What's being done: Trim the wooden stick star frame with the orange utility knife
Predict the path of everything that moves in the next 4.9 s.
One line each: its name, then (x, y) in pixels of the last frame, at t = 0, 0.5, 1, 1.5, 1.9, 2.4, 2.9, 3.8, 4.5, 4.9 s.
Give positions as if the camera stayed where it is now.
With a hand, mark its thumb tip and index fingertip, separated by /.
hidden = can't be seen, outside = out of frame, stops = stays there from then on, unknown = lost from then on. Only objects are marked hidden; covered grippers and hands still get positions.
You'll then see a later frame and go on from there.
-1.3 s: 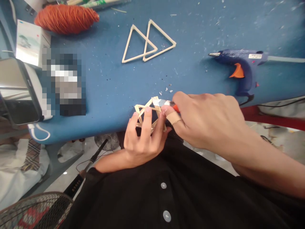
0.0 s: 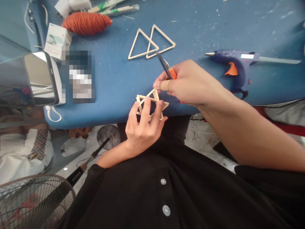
wooden stick star frame: (152, 106) (152, 106) (148, 107) (146, 107) (150, 107) (141, 100) (143, 101) (145, 104) stops
orange utility knife: (171, 73) (175, 74) (155, 85) (178, 71) (181, 74) (204, 88) (168, 101) (168, 99) (169, 97) (212, 58)
left hand: (163, 117)/(161, 101) (162, 116)/(160, 101) (161, 116)/(159, 101) (161, 116)/(152, 100) (158, 125)/(151, 99) (145, 114)/(134, 94) (156, 118)/(146, 97) (153, 119)/(150, 110) (150, 117)/(151, 108) (151, 117)/(152, 109)
right hand: (157, 86)/(158, 89) (160, 85)/(158, 90) (162, 89)/(156, 89) (175, 79)/(179, 90) (176, 82)/(173, 78) (192, 90)/(190, 94) (160, 101)/(166, 104) (159, 98)/(167, 105) (160, 96)/(169, 101) (196, 72)/(201, 78)

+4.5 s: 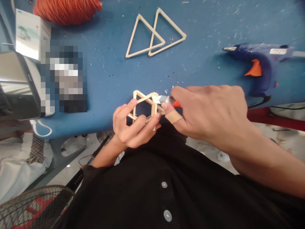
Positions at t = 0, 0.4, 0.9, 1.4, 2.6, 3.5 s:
orange utility knife: (175, 103) (234, 55) (171, 111) (169, 111) (173, 113) (173, 108)
left hand: (153, 125)/(154, 115) (153, 125)/(155, 116) (154, 125)/(149, 117) (153, 124)/(156, 118) (156, 124)/(161, 118) (154, 121)/(159, 119)
right hand: (165, 103)/(174, 106) (212, 74)/(214, 79) (162, 111)/(170, 114) (160, 110)/(169, 115) (161, 112)/(171, 117) (163, 109)/(172, 111)

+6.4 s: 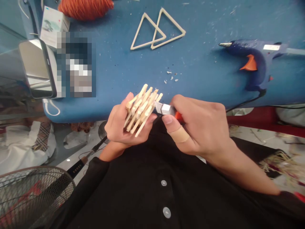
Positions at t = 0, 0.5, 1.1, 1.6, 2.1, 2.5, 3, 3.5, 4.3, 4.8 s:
wooden stick star frame: (142, 110) (145, 111) (146, 111) (136, 96) (143, 102) (144, 111) (149, 113) (154, 109) (154, 105) (155, 111)
orange utility knife: (177, 114) (180, 114) (182, 112) (192, 81) (201, 70) (187, 80) (219, 95) (205, 84) (200, 93) (189, 99)
left hand: (150, 118)/(137, 96) (162, 128)/(134, 96) (164, 128)/(138, 95) (146, 101)/(125, 77) (138, 97)/(139, 82) (131, 88)/(146, 109) (151, 108)/(148, 91) (163, 116)/(151, 88) (158, 105)/(150, 86) (145, 103)/(150, 87)
right hand: (160, 115)/(174, 121) (164, 113)/(176, 119) (165, 112)/(180, 119) (160, 90)/(170, 85) (164, 79)/(165, 84) (169, 85)/(176, 88) (169, 101)/(171, 106) (172, 87)/(174, 97) (179, 88)/(182, 99) (162, 103)/(168, 104)

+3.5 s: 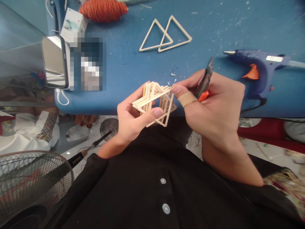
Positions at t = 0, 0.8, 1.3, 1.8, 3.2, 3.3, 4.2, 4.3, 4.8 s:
wooden stick star frame: (155, 104) (155, 101) (157, 108) (154, 111) (150, 117) (148, 113) (153, 114) (154, 114) (152, 111)
orange utility knife: (204, 86) (199, 94) (189, 99) (184, 109) (201, 90) (197, 95) (204, 101) (208, 101) (204, 103)
left hand: (162, 111)/(154, 86) (159, 100)/(154, 84) (148, 98)/(154, 86) (171, 127)/(153, 84) (160, 130)/(158, 97) (158, 124)/(155, 93) unknown
right hand: (174, 87)/(175, 96) (180, 88)/(182, 98) (163, 102)/(169, 102) (161, 109)/(173, 115) (187, 92)/(202, 107) (183, 99)/(190, 109) (158, 110)/(168, 106) (157, 111)/(166, 107) (159, 111)/(163, 105)

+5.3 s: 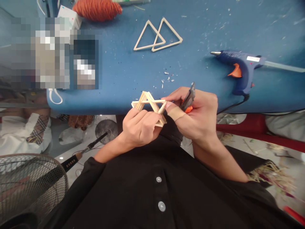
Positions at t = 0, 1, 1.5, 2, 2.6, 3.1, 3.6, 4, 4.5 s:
wooden stick star frame: (149, 107) (143, 108) (148, 110) (147, 115) (148, 113) (148, 111) (149, 110) (152, 115) (147, 112)
orange utility knife: (189, 102) (176, 113) (180, 115) (207, 101) (196, 103) (195, 83) (193, 102) (185, 88) (194, 105)
left hand: (163, 115)/(162, 121) (160, 119)/(151, 116) (167, 125)/(152, 121) (154, 127)/(146, 129) (160, 120)/(155, 127) (155, 119)/(150, 130) (160, 118)/(160, 122) (155, 123)/(146, 125) (154, 121)/(143, 123)
right hand: (162, 103)/(165, 110) (164, 115)/(179, 121) (164, 116)/(192, 126) (187, 106)/(225, 113) (164, 108)/(165, 110) (177, 92)/(175, 90) (169, 105)/(172, 113) (175, 91)/(179, 96) (178, 108)/(187, 110)

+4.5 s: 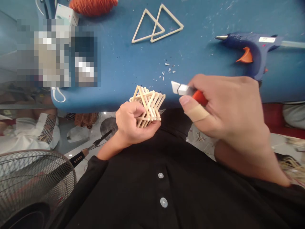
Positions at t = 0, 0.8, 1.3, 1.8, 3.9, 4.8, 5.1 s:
wooden stick star frame: (147, 106) (146, 104) (145, 105) (144, 107) (133, 108) (142, 111) (142, 113)
orange utility knife: (196, 95) (179, 107) (180, 109) (178, 109) (201, 102) (173, 113) (174, 114)
left hand: (156, 115)/(144, 117) (160, 112)/(156, 117) (154, 115)/(145, 126) (148, 116)/(147, 125) (132, 120)/(122, 119) (144, 119)/(147, 120) (143, 121)/(145, 125)
right hand: (179, 99)/(189, 101) (171, 109)/(185, 113) (170, 111)/(194, 116) (172, 108)/(185, 113) (192, 100)/(202, 103) (165, 113)/(172, 113) (167, 115)/(174, 114)

